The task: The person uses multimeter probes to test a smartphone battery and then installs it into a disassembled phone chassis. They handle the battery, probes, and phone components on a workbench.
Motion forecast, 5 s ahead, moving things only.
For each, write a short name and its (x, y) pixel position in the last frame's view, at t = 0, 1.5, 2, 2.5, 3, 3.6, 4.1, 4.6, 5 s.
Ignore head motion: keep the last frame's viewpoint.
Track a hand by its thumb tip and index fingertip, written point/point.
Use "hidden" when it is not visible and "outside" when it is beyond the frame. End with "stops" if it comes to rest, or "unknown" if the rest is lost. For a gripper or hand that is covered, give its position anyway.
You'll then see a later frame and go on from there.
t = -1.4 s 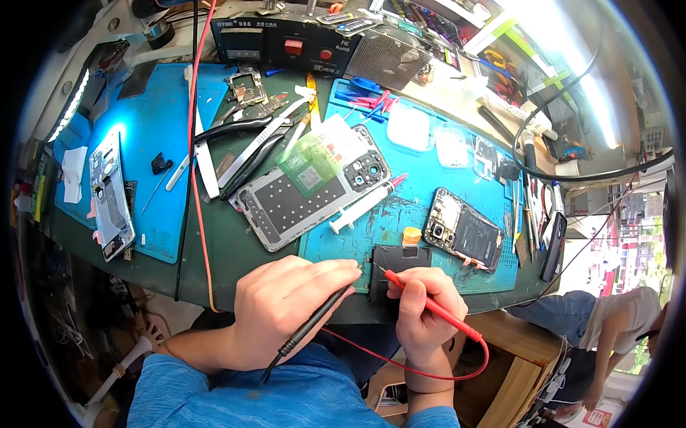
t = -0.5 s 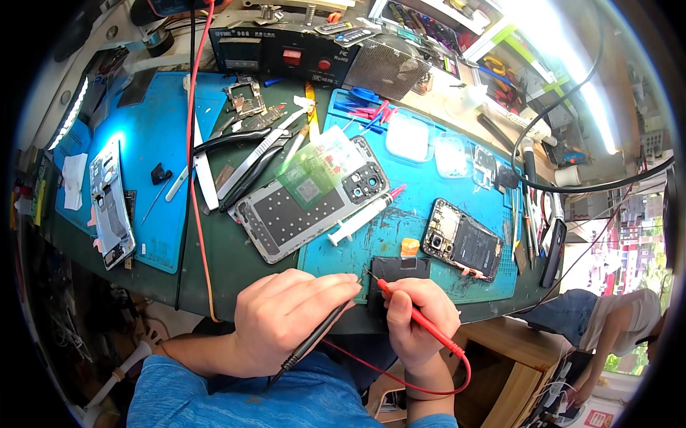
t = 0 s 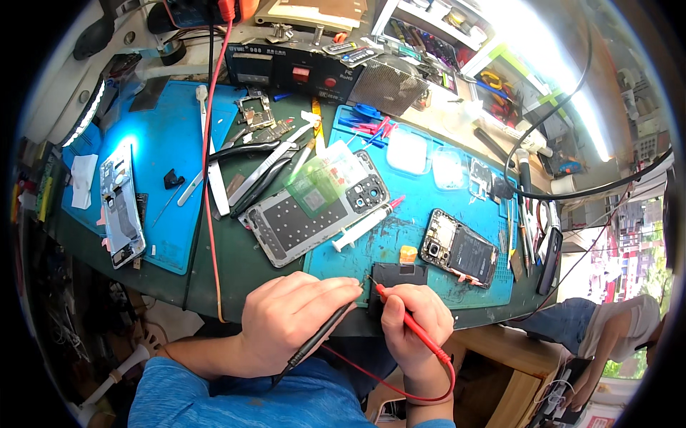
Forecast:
red multimeter probe: (413, 323) (420, 295) (423, 293) (420, 297) (420, 300) (422, 316) stops
black multimeter probe: (318, 335) (213, 88) (235, 134) (178, 52) (271, 322) (311, 333) (317, 336) stops
left hand: (345, 307)/(356, 288) (210, 37)/outside (243, 74)/(236, 10) (205, 2)/(220, 21) (311, 313)/(322, 302) (341, 314)/(353, 293) (346, 313)/(355, 292) stops
right hand: (382, 293)/(389, 292) (400, 270)/(395, 273) (404, 269)/(398, 271) (402, 272)/(397, 274) (387, 280)/(389, 272) (383, 290)/(390, 291) stops

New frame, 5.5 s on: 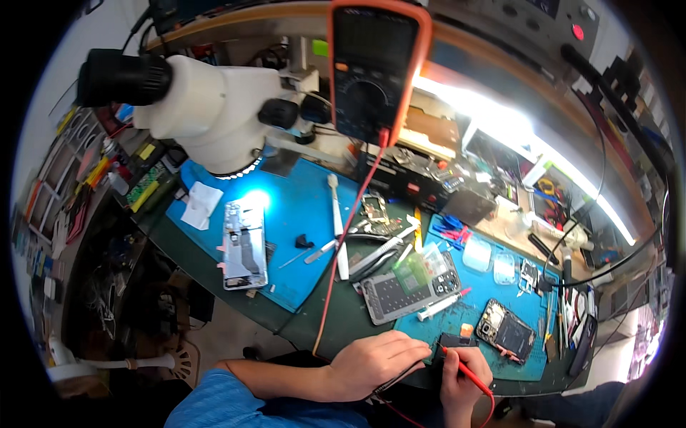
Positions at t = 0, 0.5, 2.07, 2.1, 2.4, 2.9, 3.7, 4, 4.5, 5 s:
red multimeter probe: (467, 371) (468, 366) (475, 350) (476, 350) (478, 355) (472, 359) (470, 353) (477, 359) (474, 369) (478, 367)
black multimeter probe: (399, 377) (400, 373) (391, 368) (391, 368) hidden hidden (396, 368) (389, 367) (377, 381) (390, 373)
right hand: (446, 352)/(449, 355) (450, 345)/(451, 352) (449, 336)/(449, 339) (447, 336)/(447, 339) (446, 340)/(449, 343) (441, 340)/(447, 343) (444, 338)/(447, 342) (448, 340)/(448, 343) (444, 351)/(442, 360) (454, 350)/(447, 361)

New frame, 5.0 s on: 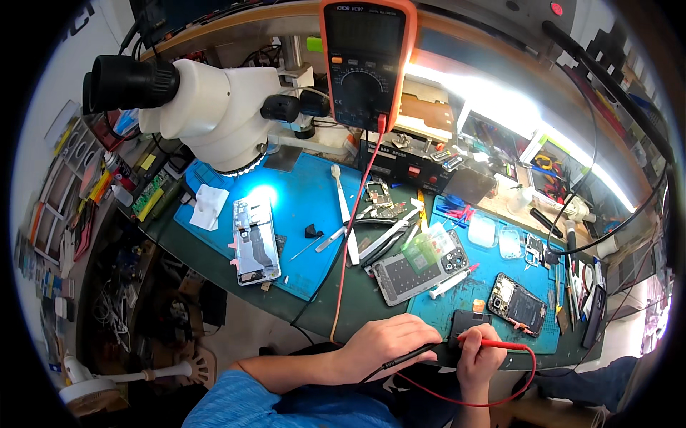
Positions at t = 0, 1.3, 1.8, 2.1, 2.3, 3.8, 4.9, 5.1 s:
red multimeter probe: (493, 343) (491, 348) (486, 348) (487, 346) (486, 344) (480, 338) (471, 387) (471, 379)
black multimeter probe: (408, 355) hidden (400, 362) (402, 364) (406, 360) (408, 352) (397, 319) (409, 314)
right hand: (469, 328)/(463, 340) (459, 329)/(459, 339) (455, 331)/(459, 337) (457, 329)/(457, 338) (460, 330)/(458, 340) (454, 327)/(455, 334) (452, 364)/(464, 359) (457, 351)/(456, 351)

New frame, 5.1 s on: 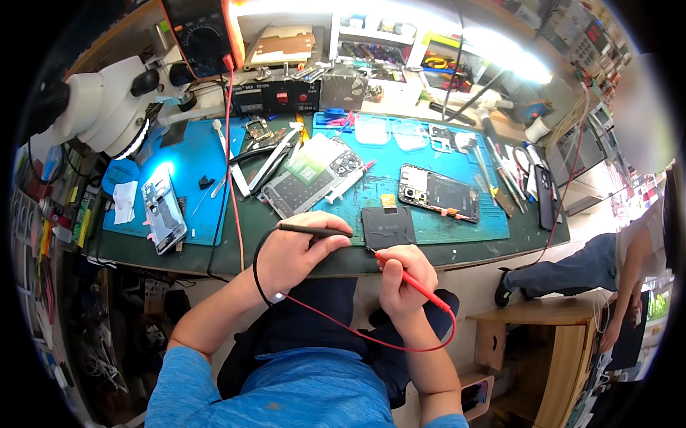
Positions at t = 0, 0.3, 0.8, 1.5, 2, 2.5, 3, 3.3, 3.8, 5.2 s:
red multimeter probe: (412, 281) (406, 288) (399, 289) (397, 290) (401, 292) (408, 290) (406, 289) (405, 286) (404, 287) (401, 292)
black multimeter probe: (315, 230) (318, 250) (318, 259) (318, 261) (326, 259) (338, 250) (335, 248) (335, 248) (334, 248) (326, 255)
left hand: (344, 243)/(346, 233) (348, 256)/(347, 243) (350, 261)/(349, 246) (351, 263)/(349, 246) (353, 263)/(354, 245) (358, 256)/(357, 243) (358, 255)/(356, 243) (358, 255)/(356, 241) (357, 255)/(355, 243) (354, 260)/(353, 244)

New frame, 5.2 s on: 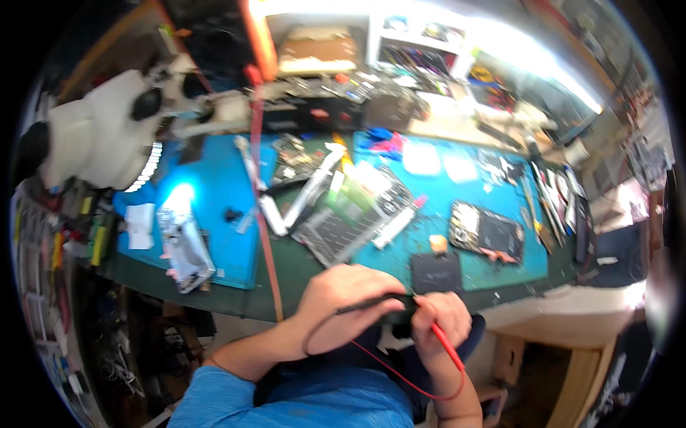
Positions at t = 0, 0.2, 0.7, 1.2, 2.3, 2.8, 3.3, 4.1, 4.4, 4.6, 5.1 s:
red multimeter probe: (443, 339) (444, 334) (446, 328) (358, 327) hidden (268, 249) (399, 364) (522, 285) (489, 308) (482, 312) (482, 327)
black multimeter probe: (371, 303) (378, 300) (345, 308) (328, 353) hidden hidden (376, 400) (499, 325) (457, 340) (447, 350) (449, 356)
power lead with red and black alligator clips: hidden hidden hidden hidden (547, 302) (547, 302) (527, 311) (590, 329) (582, 316) (576, 322) (563, 326)
left hand: (400, 309)/(400, 292) (403, 307)/(401, 290) (382, 299)/(390, 289) (379, 326)/(385, 320) (291, 281)/(290, 264) (280, 249)/(285, 224) (414, 356)/(425, 331) (523, 304)/(537, 295) (497, 307)/(517, 284) (489, 315)/(513, 280) (501, 323)/(512, 296)
right hand: (421, 298)/(421, 299) (426, 298)/(425, 300) (426, 295)/(431, 294) (400, 318)/(416, 290) (361, 405)/(364, 406) (473, 359)/(480, 359) (508, 294)/(503, 293) (538, 307)/(558, 281) (537, 293)/(541, 280) (530, 297)/(538, 286) (524, 296)/(534, 290)

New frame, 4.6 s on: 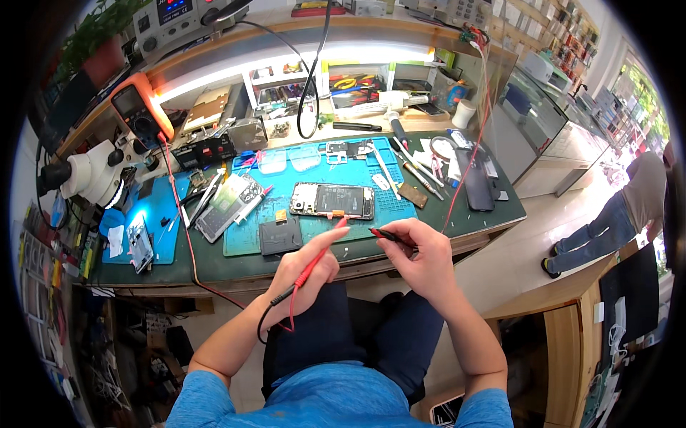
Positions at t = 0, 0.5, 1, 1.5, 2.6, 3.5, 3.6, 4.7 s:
red multimeter probe: (317, 257) (314, 268) (315, 271) (319, 268) (326, 221) (241, 156) (238, 157) (326, 194)
black multimeter probe: (289, 291) (286, 293) (288, 298) (295, 290) (304, 244) (224, 188) (220, 189) (307, 205)
power lead with red and black alligator clips: (389, 236) (367, 242) (364, 245) (369, 245) (366, 223) (256, 142) (252, 143) (342, 196)
left hand: (329, 261)/(344, 226) (329, 261)/(349, 240) (333, 265)/(349, 246) (334, 261)/(351, 246) (342, 213)/(357, 194) (253, 142)/(266, 123) (249, 143)/(263, 124) (345, 184)/(360, 194)
right hand: (381, 242)/(384, 229) (376, 243)/(377, 233) (376, 249)/(373, 237) (373, 250)/(370, 239) (370, 242)/(371, 235) (330, 214)/(326, 178) (321, 227)/(313, 189) (385, 272)/(384, 256)

